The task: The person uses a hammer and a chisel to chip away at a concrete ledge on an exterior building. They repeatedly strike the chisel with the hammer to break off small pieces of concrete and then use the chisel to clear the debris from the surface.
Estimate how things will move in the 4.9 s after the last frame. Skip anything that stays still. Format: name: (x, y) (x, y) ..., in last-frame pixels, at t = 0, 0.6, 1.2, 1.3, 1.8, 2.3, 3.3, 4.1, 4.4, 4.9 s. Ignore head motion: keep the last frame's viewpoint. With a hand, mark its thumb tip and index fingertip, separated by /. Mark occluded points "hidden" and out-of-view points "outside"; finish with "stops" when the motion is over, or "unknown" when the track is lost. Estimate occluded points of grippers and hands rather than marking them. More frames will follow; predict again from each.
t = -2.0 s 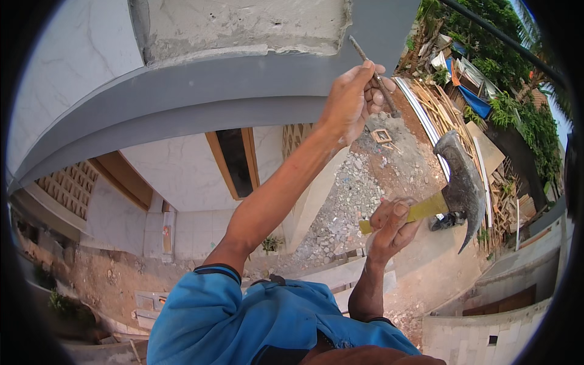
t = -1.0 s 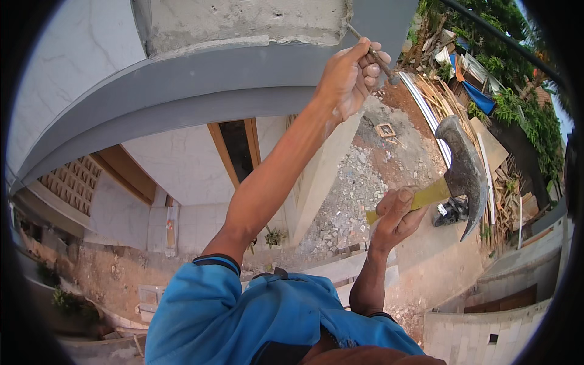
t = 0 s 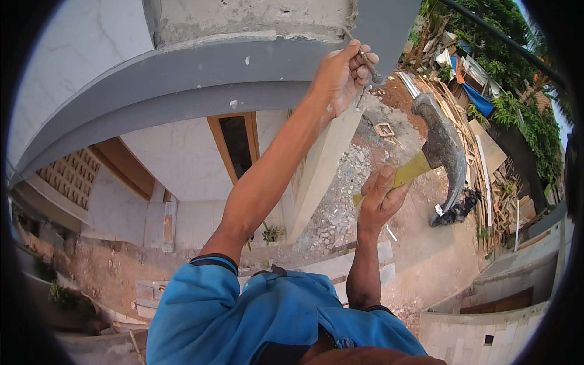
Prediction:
claw hammer with yellow handle: (422, 162) (425, 169) (427, 181) (439, 212) (431, 191) (431, 193) (483, 226) (426, 101) (482, 206) (482, 184)
thin metal chisel: (362, 55) (370, 72) (365, 63) (368, 63) (323, 71) (373, 62) (403, 20) (386, 13) (381, 31) (383, 34)
left hand: (357, 42)/(366, 52) (367, 60)/(376, 72) (359, 49)/(369, 60) (362, 49)/(371, 60) (324, 57)/(333, 70) (377, 51)/(383, 69) (394, 7)/(404, 16) (378, 1)/(388, 9) (376, 17)/(387, 28) (378, 21)/(389, 34)
right hand: (385, 166)/(384, 169) (392, 176)/(391, 178) (391, 178)/(385, 186) (396, 183)/(390, 191) (402, 194)/(396, 196) (404, 196)/(396, 199) (454, 183)/(434, 185) (409, 124)/(410, 127) (449, 177)/(429, 186) (445, 172)/(427, 190)

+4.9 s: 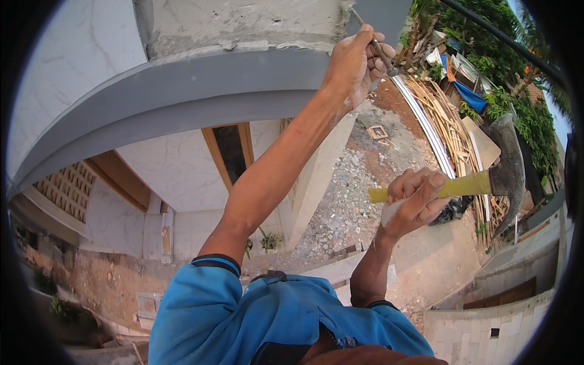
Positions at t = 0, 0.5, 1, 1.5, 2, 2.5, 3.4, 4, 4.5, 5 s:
claw hammer with yellow handle: (476, 183) (473, 208) (438, 214) (445, 180) (455, 177) (482, 179) (481, 159) (461, 117) (518, 189) (473, 107)
thin metal chisel: (373, 40) (377, 38) (373, 31) (372, 40) (388, 18) (401, 2) outside (401, 4) outside outside
left hand: (368, 27)/(380, 39) (370, 23)/(382, 36) (367, 17)/(376, 27) (374, 25)/(383, 42) (382, 5)/(395, 19) outside/(404, 3) outside outside/(403, 1) outside outside
right hand: (439, 174)/(422, 192) (435, 187)/(418, 197) (400, 162)/(390, 162) (406, 166)/(398, 176) (416, 166)/(406, 173) (443, 168)/(429, 176) (422, 123)/(412, 124) (426, 126)/(422, 124) (483, 147)/(459, 152) (437, 98)/(426, 97)

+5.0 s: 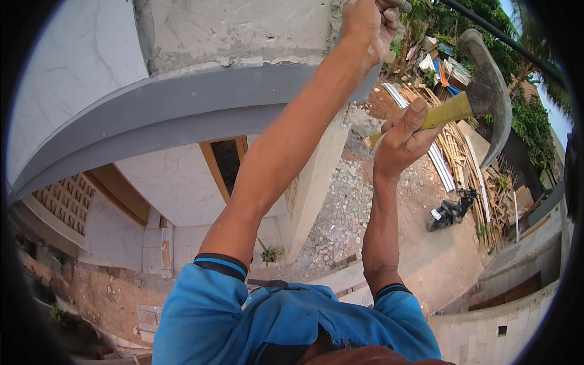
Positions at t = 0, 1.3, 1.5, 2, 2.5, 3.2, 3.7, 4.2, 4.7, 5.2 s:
claw hammer with yellow handle: (456, 108) (481, 108) (484, 98) (448, 84) (450, 117) (446, 121) (402, 103) (454, 144) (407, 70) (468, 127)
thin metal chisel: (392, 3) outside outside outside (357, 46) (366, 37) (346, 24) (346, 25) (353, 7) (355, 15)
left hand: outside outside outside outside (355, 38)/(369, 49) (362, 30)/(377, 39) (338, 20)/(354, 26) (336, 15)/(352, 19) (342, 2)/(354, 5) (347, 11)/(363, 14)
right hand: (420, 103)/(412, 103) (420, 89)/(419, 107) (440, 99)/(434, 103) (412, 88)/(409, 100) (426, 127)/(414, 136) (421, 132)/(410, 139) (376, 128)/(383, 138) (408, 148)/(406, 149) (381, 99)/(394, 109) (420, 121)/(412, 130)

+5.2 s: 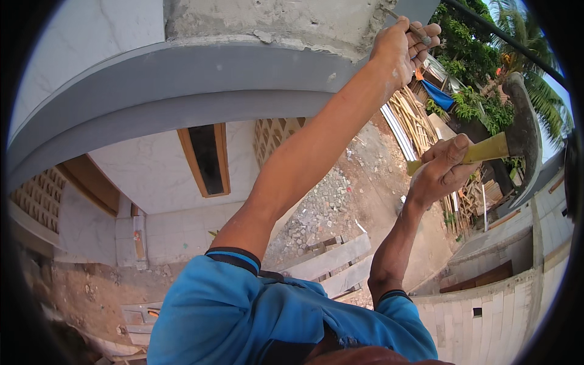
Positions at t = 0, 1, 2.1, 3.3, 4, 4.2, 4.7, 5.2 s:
claw hammer with yellow handle: (492, 148) (439, 137) (413, 175) (448, 107) (420, 38) (412, 66) (446, 149) (427, 161)
thin metal chisel: (409, 26) (391, 59) (390, 49) (352, 89) (324, 81) (345, 25) (345, 95) (257, 31)
left hand: (401, 19)/(418, 29) (389, 53)/(396, 65) (386, 42)/(396, 51) (358, 96)/(360, 101) (322, 97)/(326, 99) (351, 39)/(345, 38) (343, 110)/(335, 97) (261, 54)/(247, 42)
right hand: (462, 137)/(448, 139) (421, 151)/(413, 157) (388, 145)/(387, 146) (446, 116)/(425, 114) (413, 38)/(409, 45) (412, 76)/(403, 90) (443, 158)/(428, 165) (428, 166)/(413, 174)

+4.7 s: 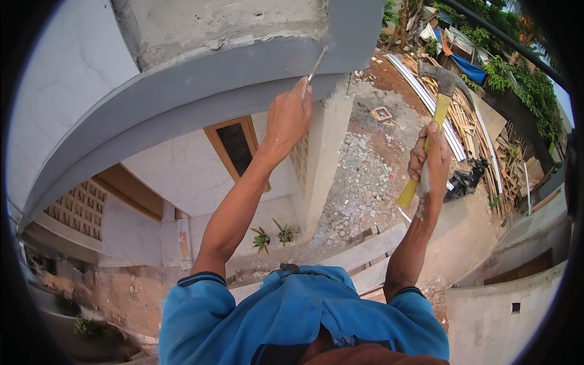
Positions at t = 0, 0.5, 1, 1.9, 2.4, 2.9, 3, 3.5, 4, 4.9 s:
claw hammer with yellow handle: (441, 111) (420, 131) (424, 94) outside outside outside outside hidden outside outside
thin metal chisel: (312, 75) (196, 45) (286, 58) (228, 221) (238, 245) (241, 232) (240, 235) (241, 237) (242, 237) (250, 232)
left hand: (311, 90)/(305, 79) (202, 63)/(195, 56) (282, 71)/(282, 69) (225, 226)/(231, 223) (235, 249)/(241, 246) (239, 238)/(244, 236) (238, 238)/(244, 237) (239, 241)/(244, 240) (241, 241)/(246, 239) (249, 239)/(253, 238)
right hand: (437, 123)/(422, 135) (420, 137)/(407, 149) (427, 107)/(409, 116) outside outside outside outside outside outside outside

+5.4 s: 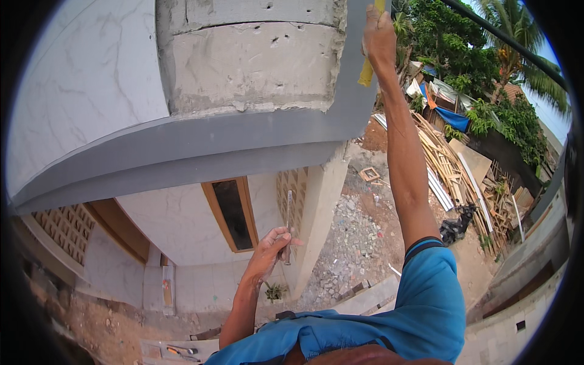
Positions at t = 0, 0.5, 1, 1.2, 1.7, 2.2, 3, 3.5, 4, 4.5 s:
claw hammer with yellow handle: (380, 7) (375, 14) (437, 21) (474, 44) (509, 83) (499, 77) (492, 48) (460, 6) (466, 17) (445, 43)
thin metal chisel: (288, 227) (284, 252) (301, 16) hidden hidden hidden hidden hidden outside (360, 1)
left hand: (289, 235)/(292, 232) (282, 260)/(285, 257) (304, 25)/(305, 32) outside outside outside outside outside (351, 0)/(364, 5) outside
right hand: (368, 6)/(372, 21) (373, 11)/(371, 19) (431, 28)/(423, 44) (469, 55)/(459, 71) (500, 92)/(487, 102) (491, 92)/(479, 106) (481, 66)/(473, 82) (434, 12)/(432, 31) (451, 32)/(448, 50) (426, 59)/(427, 69)

